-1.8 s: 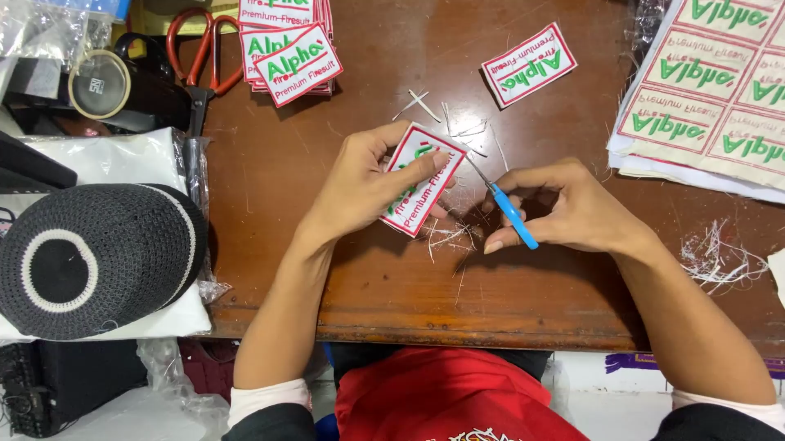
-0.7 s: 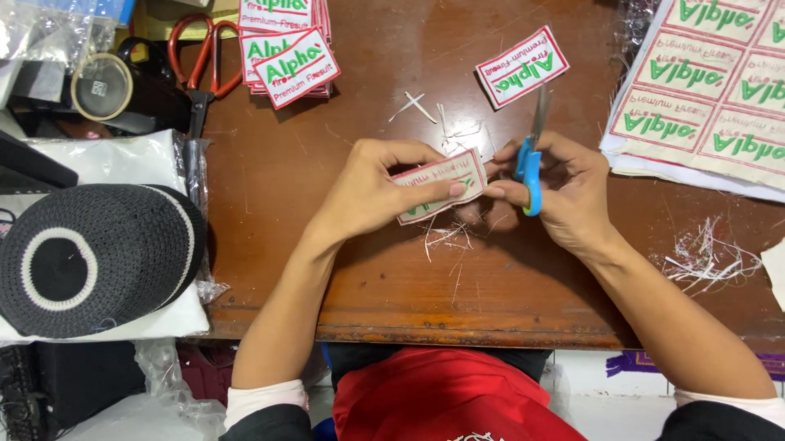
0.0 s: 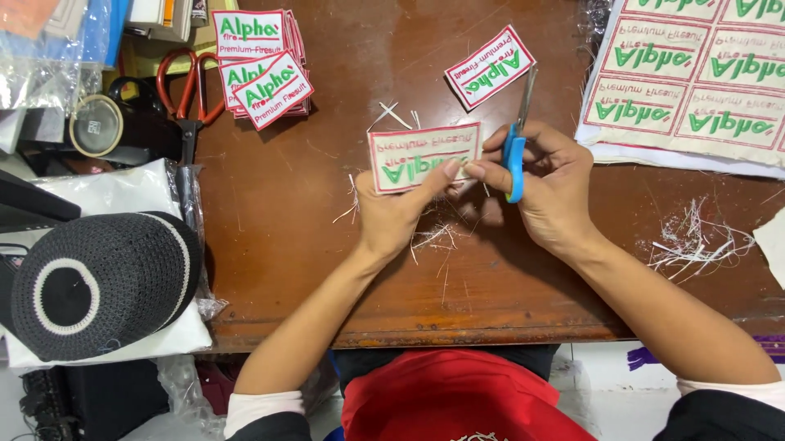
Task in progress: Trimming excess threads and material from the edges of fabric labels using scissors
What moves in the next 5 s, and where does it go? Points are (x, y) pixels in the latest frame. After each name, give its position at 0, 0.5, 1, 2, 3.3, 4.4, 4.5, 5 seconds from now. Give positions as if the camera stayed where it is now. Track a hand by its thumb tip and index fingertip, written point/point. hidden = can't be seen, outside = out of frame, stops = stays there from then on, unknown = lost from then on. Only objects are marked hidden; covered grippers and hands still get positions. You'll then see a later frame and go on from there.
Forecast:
white Alpha fabric label with red border: (426, 157) (376, 139) (382, 147) (385, 154) (388, 160) (387, 160) (387, 160) (375, 195)
small blue-handled scissors: (516, 138) (455, 200) (458, 196) (461, 199) (461, 203) (461, 203) (461, 201) (442, 212)
left hand: (456, 171)/(448, 161) (426, 151)/(403, 135) (434, 157)/(412, 144) (447, 169)/(425, 152) (447, 176)/(427, 156) (440, 174)/(418, 153) (441, 172)/(418, 151) (367, 205)/(380, 178)
right hand: (474, 159)/(497, 138) (429, 241)/(435, 210) (431, 231)/(440, 205) (434, 234)/(443, 210) (431, 231)/(445, 216) (429, 227)/(446, 216) (430, 227)/(447, 215) (428, 253)/(433, 233)

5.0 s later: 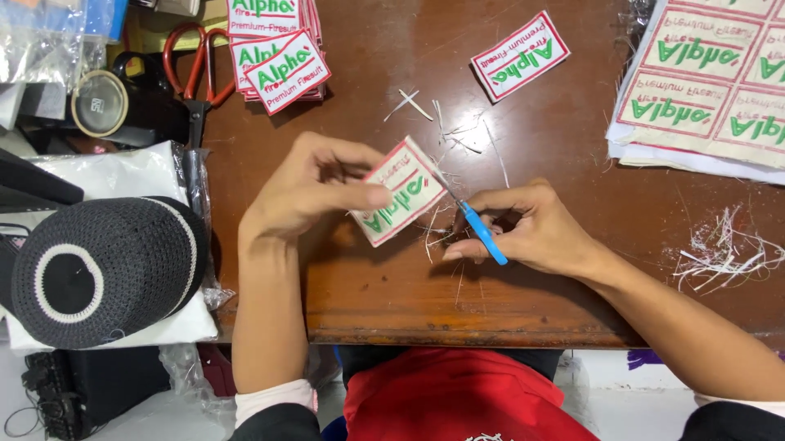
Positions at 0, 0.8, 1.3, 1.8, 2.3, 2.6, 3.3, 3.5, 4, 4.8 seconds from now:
white Alpha fabric label with red border: (397, 191) (382, 206) (381, 204) (380, 204) (381, 205) (383, 207) (384, 209) (383, 209) (385, 210) (389, 213)
left hand: (390, 202)/(402, 173) (418, 194)/(391, 211) (416, 193)/(409, 199) (415, 195)/(410, 198) (417, 196)/(408, 201) (417, 198)/(414, 200) (421, 199)/(418, 203) (421, 200)/(418, 202) (422, 202)/(416, 206) (427, 206)/(416, 216)
right hand: (449, 255)/(455, 234) (466, 277)/(462, 248) (460, 274)/(467, 251) (453, 273)/(470, 256) (455, 278)/(470, 255) (452, 278)/(471, 253) (448, 275)/(470, 254) (448, 274)/(474, 251) (444, 272)/(462, 252) (442, 273)/(473, 252)

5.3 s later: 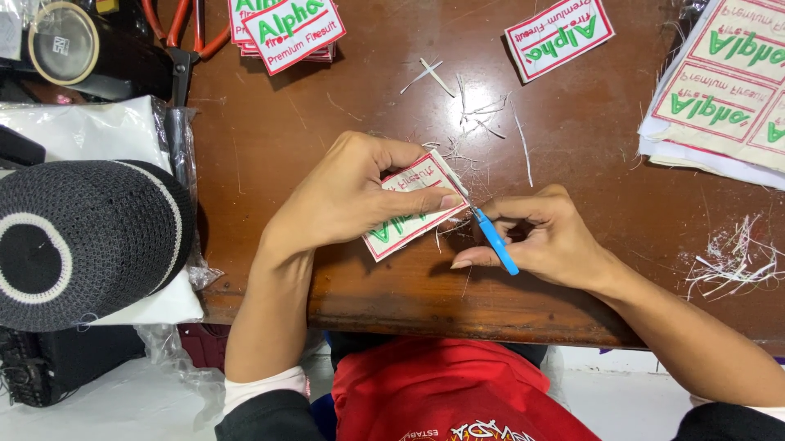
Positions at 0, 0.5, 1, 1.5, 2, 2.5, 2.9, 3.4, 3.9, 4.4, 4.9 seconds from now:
white Alpha fabric label with red border: (412, 205) (418, 204) (418, 203) (423, 207) (424, 212) (426, 215) (427, 215) (433, 214) (438, 218) stops
left hand: (459, 199)/(438, 209) (455, 186)/(434, 203) (457, 184)/(442, 201) (464, 193)/(453, 203) (465, 195)/(451, 207) (468, 200)/(449, 213) (466, 199)/(452, 211) (470, 201)/(462, 206) (468, 188)/(471, 184) stops
right hand: (460, 269)/(485, 247) (464, 272)/(498, 248) (459, 264)/(488, 247) (460, 267)/(481, 241) (461, 269)/(467, 229) (460, 270)/(468, 233) (458, 269)/(476, 241) (460, 263)/(469, 231) (462, 265)/(484, 239) stops

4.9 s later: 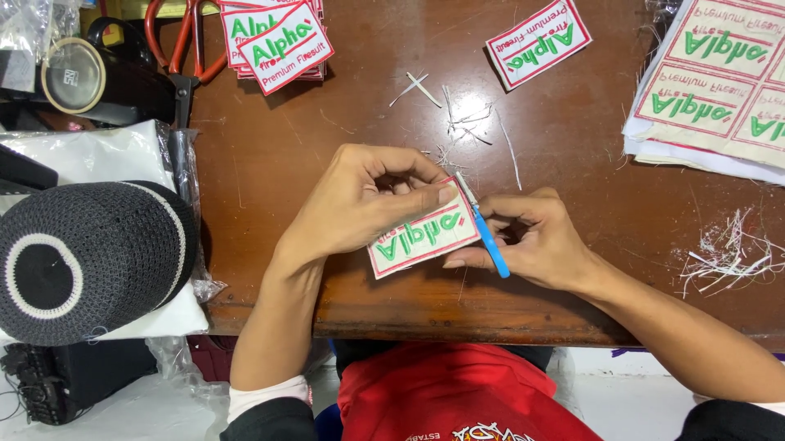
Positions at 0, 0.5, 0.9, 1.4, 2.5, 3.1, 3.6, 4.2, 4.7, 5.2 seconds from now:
white Alpha fabric label with red border: (422, 227) (426, 228) (426, 229) (419, 218) (462, 167) (416, 188) (397, 183) stops
small blue-handled scissors: (480, 222) (481, 218) (485, 225) (487, 201) (547, 155) (506, 191) (484, 207) stops
left hand: (452, 195)/(453, 195) (458, 198)/(459, 197) (460, 199)/(461, 201) (443, 187)/(444, 184) (513, 195)/(500, 191) (448, 182)/(445, 171) (427, 181)/(433, 169) stops
right hand: (450, 267)/(468, 239) (455, 266)/(462, 234) (456, 270)/(466, 241) (463, 248)/(474, 232) (499, 184)/(501, 175) (471, 234)/(482, 211) (473, 253)/(476, 229) (470, 248)/(476, 226) (465, 244)/(475, 229) (466, 243)/(479, 229)

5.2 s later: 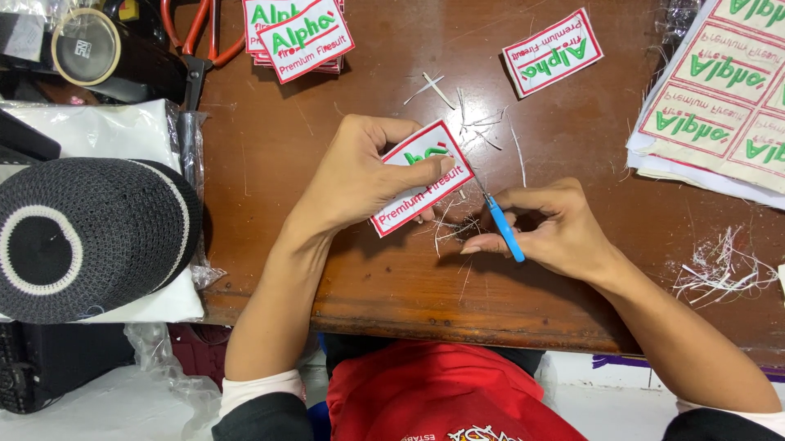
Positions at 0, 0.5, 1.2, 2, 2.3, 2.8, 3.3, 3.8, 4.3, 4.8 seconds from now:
white Alpha fabric label with red border: (418, 178) (417, 177) (418, 179) (420, 180) (419, 181) (425, 167) (484, 171) (443, 175) stops
small blue-handled scissors: (493, 205) (492, 205) (491, 205) (491, 205) (491, 206) (516, 183) (557, 162) (519, 192) (501, 207) (501, 206)
left hand: (449, 176)/(454, 166) (450, 175)/(454, 163) (447, 178)/(456, 166) (450, 181)/(458, 166) (450, 182)/(458, 167) (456, 152)/(459, 152) (487, 207)/(518, 117) (470, 173)/(468, 166) (468, 166)/(464, 165) (470, 165)/(465, 164)
right hand: (474, 242)/(488, 228) (470, 246)/(485, 227) (469, 242)/(487, 229) (467, 237)/(485, 226) (464, 240)/(485, 229) (481, 220)/(492, 213) (511, 187)/(521, 188) (482, 233)/(497, 211) (476, 246)/(485, 224) (474, 242)/(492, 229)

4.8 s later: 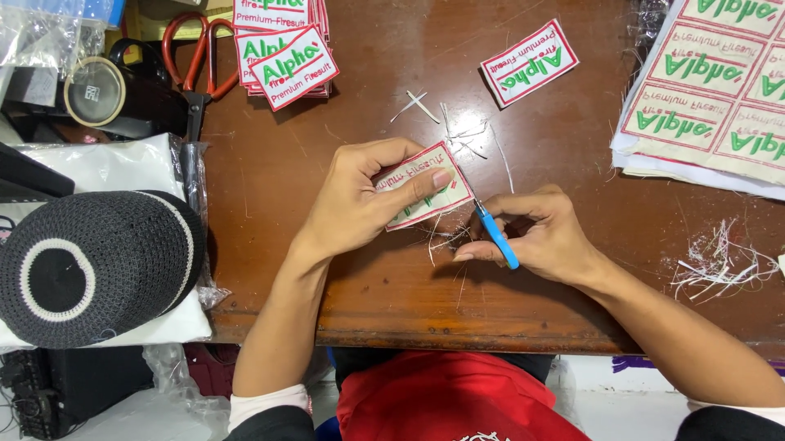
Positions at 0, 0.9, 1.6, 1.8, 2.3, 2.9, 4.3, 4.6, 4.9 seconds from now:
white Alpha fabric label with red border: (422, 186) (425, 188) (427, 194) (428, 195) (429, 195) (430, 198) stops
small blue-handled scissors: (485, 214) (484, 215) (484, 214) (484, 210) (485, 214) (485, 214) (487, 213) (487, 212) (507, 183)
left hand: (446, 178)/(443, 177) (450, 179)/(446, 181) (455, 186)/(449, 189) (453, 185)/(449, 185) (452, 172)/(452, 182) (451, 172)/(453, 182) stops
right hand: (461, 251)/(477, 237) (461, 254)/(478, 237) (460, 250)/(476, 234) (461, 242)/(479, 232) (459, 249)/(475, 234) (459, 243)/(473, 231) (458, 244)/(475, 233) (458, 244)/(476, 234) (472, 214)/(487, 213)

